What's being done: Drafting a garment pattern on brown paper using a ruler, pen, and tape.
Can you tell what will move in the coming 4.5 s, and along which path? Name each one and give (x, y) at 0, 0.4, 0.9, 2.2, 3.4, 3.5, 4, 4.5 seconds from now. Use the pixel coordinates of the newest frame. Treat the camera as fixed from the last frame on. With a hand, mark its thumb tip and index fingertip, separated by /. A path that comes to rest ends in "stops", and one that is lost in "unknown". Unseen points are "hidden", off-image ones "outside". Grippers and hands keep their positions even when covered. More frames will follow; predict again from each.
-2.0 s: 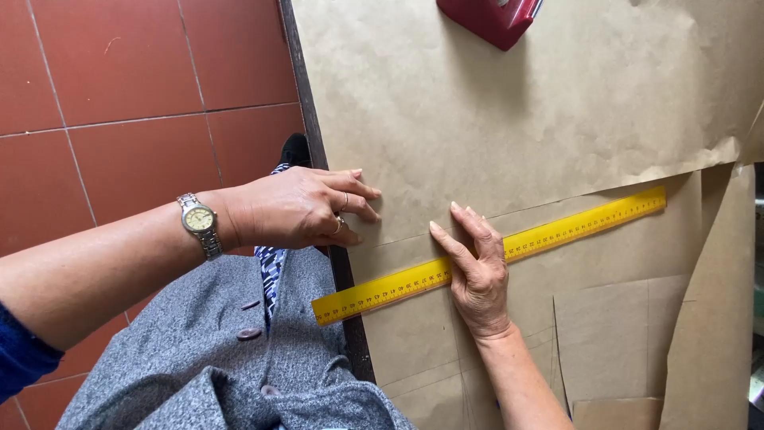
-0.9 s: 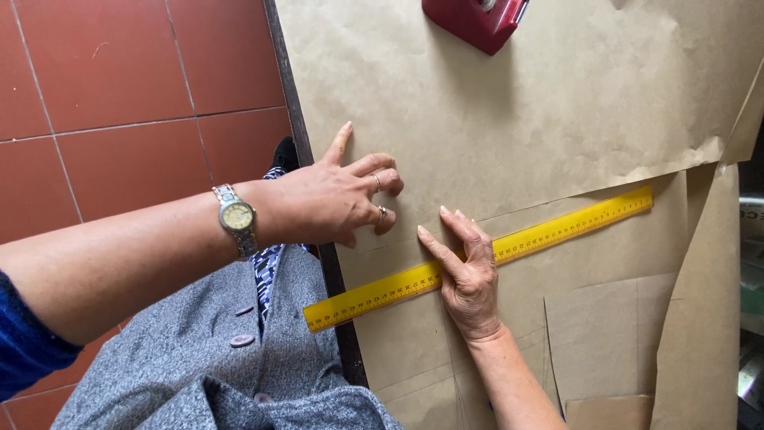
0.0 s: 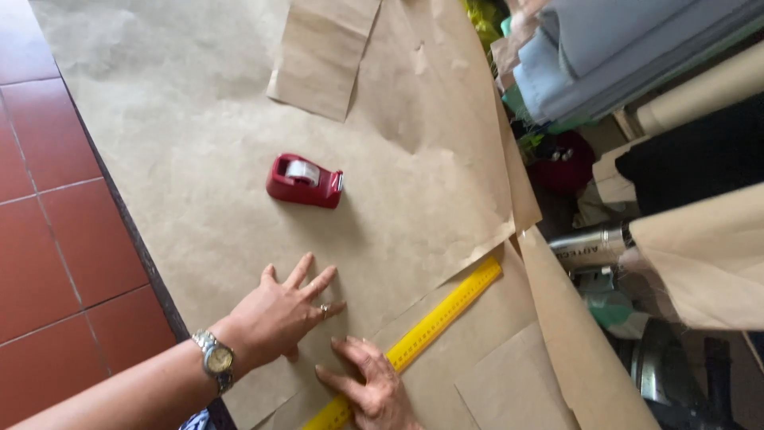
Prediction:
red tape dispenser: (304, 182) (304, 182) (304, 182) (308, 186) (335, 260) (336, 258) (350, 256) (348, 261)
left hand: (291, 364)/(347, 302) (293, 374)/(357, 305) (294, 380)/(359, 311) (289, 380)/(349, 291) (289, 377)/(328, 312) (288, 377)/(327, 311) (335, 300)/(328, 287) (326, 269)/(349, 249)
right hand: (333, 390)/(318, 369) (369, 347)/(365, 327) (410, 324)/(408, 308) (323, 206)/(334, 186) (350, 280)/(365, 257) (348, 283)/(365, 258) (349, 285)/(368, 254) (372, 260)/(372, 253)

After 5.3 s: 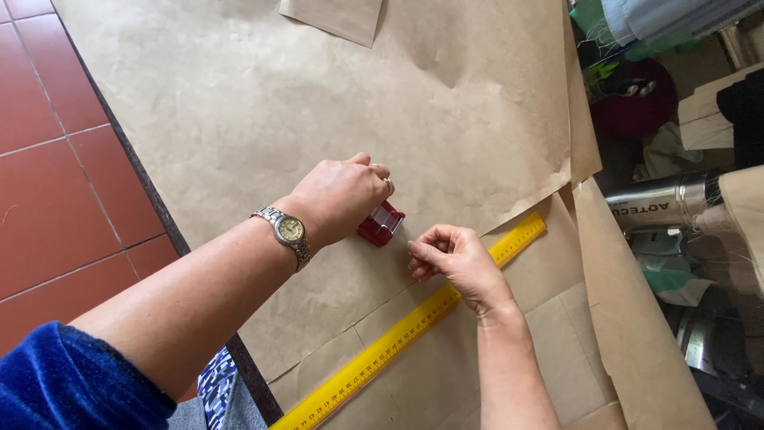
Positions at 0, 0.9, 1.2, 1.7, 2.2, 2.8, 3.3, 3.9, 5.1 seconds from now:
piece of clear tape: (405, 238) (415, 238) (424, 262) (355, 324) (317, 353) (284, 358) (296, 358) (296, 358) (311, 363)
left hand: (365, 199)/(372, 206) (366, 203)/(373, 202) (351, 225)/(368, 200) (288, 355)/(282, 353) (299, 353)/(290, 337) (279, 366)/(280, 365) (285, 366)/(285, 364) (284, 367)/(284, 364) (287, 381)/(289, 377)
right hand: (410, 245)/(413, 250) (418, 242)/(424, 248) (428, 267)/(432, 269) (360, 325)/(362, 324) (326, 355)/(327, 354) (378, 295)/(368, 279) (310, 362)/(320, 331) (304, 379)/(318, 309) (331, 362)/(332, 346)

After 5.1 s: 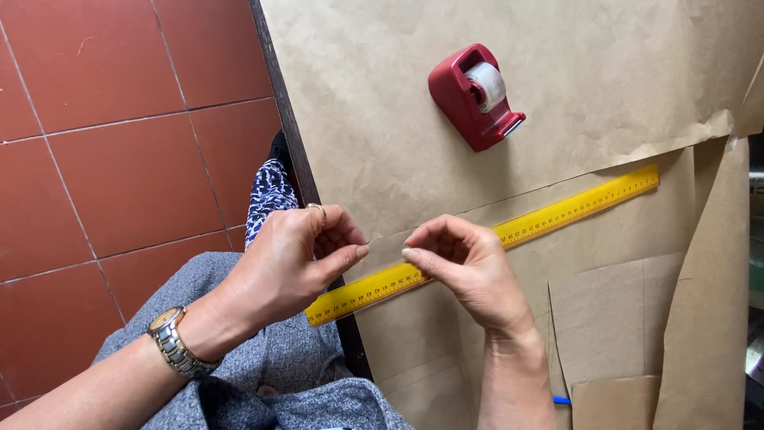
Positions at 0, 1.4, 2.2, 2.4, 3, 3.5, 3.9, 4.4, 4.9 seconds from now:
piece of clear tape: (386, 248) (432, 238) (385, 248) (376, 248) stops
left hand: (362, 256)/(363, 254) (352, 237)/(349, 235) (347, 246)/(343, 242) (344, 243)/(340, 243) stops
right hand: (404, 253)/(407, 239) (434, 242)/(439, 233) (387, 249)/(391, 245) (378, 251)/(382, 245) (370, 250)/(373, 245) stops

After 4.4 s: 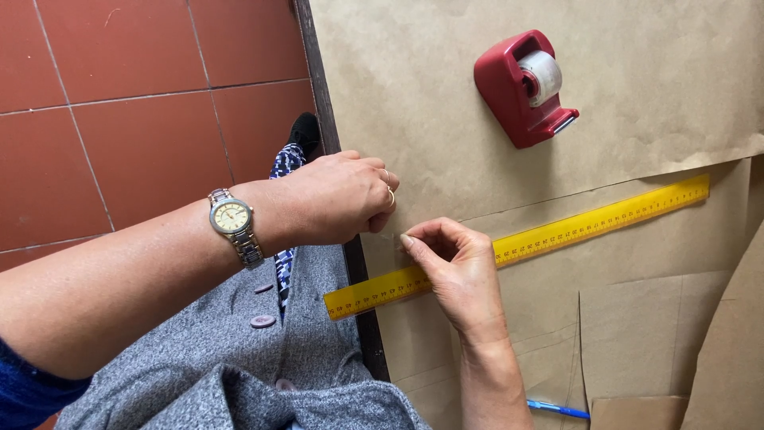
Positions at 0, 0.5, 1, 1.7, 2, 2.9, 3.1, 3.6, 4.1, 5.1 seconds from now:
left hand: (371, 224)/(367, 234) (371, 228)/(365, 232) (372, 241)/(366, 228) (378, 244)/(372, 225) (381, 242)/(374, 223) (386, 240)/(381, 220) (383, 242)/(379, 219) (384, 243)/(377, 220) (386, 242)/(378, 231) (446, 250)/(491, 205)
right hand: (398, 240)/(400, 237) (398, 239)/(400, 236) (400, 240)/(402, 237) (402, 242)/(406, 239) (402, 240)/(407, 240) (400, 241)/(419, 239) (402, 240)/(437, 229) (419, 228)/(454, 229) (399, 238)/(449, 235) (498, 234)/(511, 189)

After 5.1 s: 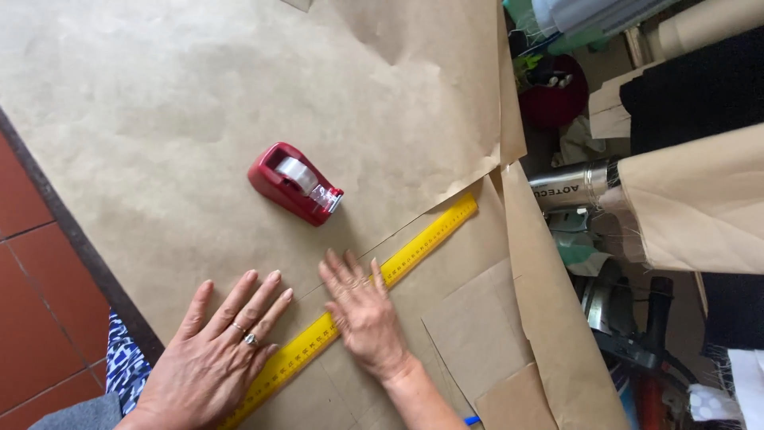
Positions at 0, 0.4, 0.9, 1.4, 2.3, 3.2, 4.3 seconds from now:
red tape dispenser: (294, 184) (294, 184) (294, 184) (294, 184) (294, 184) (294, 184) (311, 191)
left hand: (272, 347)/(292, 295) (274, 344)/(301, 293) (281, 315)/(293, 311) (307, 317)/(347, 274) (318, 317)/(353, 274) (319, 318)/(348, 273) (289, 210)/(315, 165)
right hand: (323, 307)/(321, 266) (445, 218)/(451, 212) (450, 185)/(453, 200) (447, 189)/(450, 202) (378, 229)/(393, 194) (416, 219)/(427, 191) (332, 202)/(337, 200)

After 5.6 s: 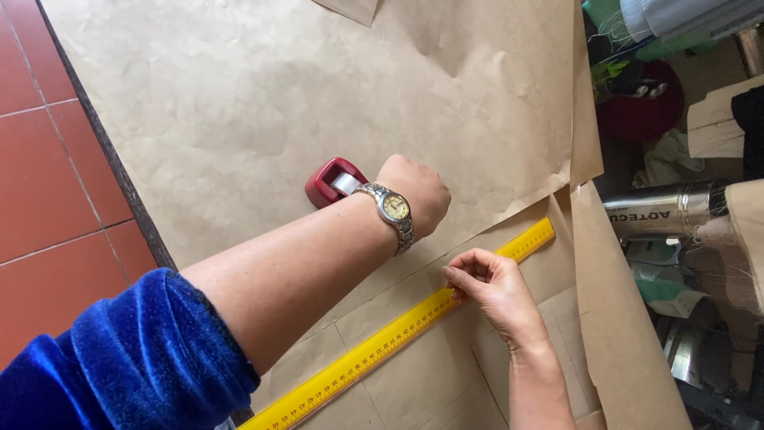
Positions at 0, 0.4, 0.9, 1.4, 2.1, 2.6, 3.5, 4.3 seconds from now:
strip of clear tape: (441, 266) (443, 262) (469, 264) (406, 337) (334, 354) (345, 342) (347, 311) (346, 304)
left hand: (426, 207)/(421, 216) (426, 214)/(422, 221) (431, 214)/(431, 224) (309, 356)/(318, 335) (285, 368)/(277, 354) (295, 359)/(282, 366) (290, 339)/(290, 330) (290, 340)/(289, 336)
right hand: (443, 271)/(447, 268) (445, 265)/(447, 263) (473, 270)/(476, 264) (428, 336)/(430, 339) (390, 344)/(394, 331) (402, 331)/(406, 323) (394, 289)/(400, 259) (387, 288)/(395, 264)

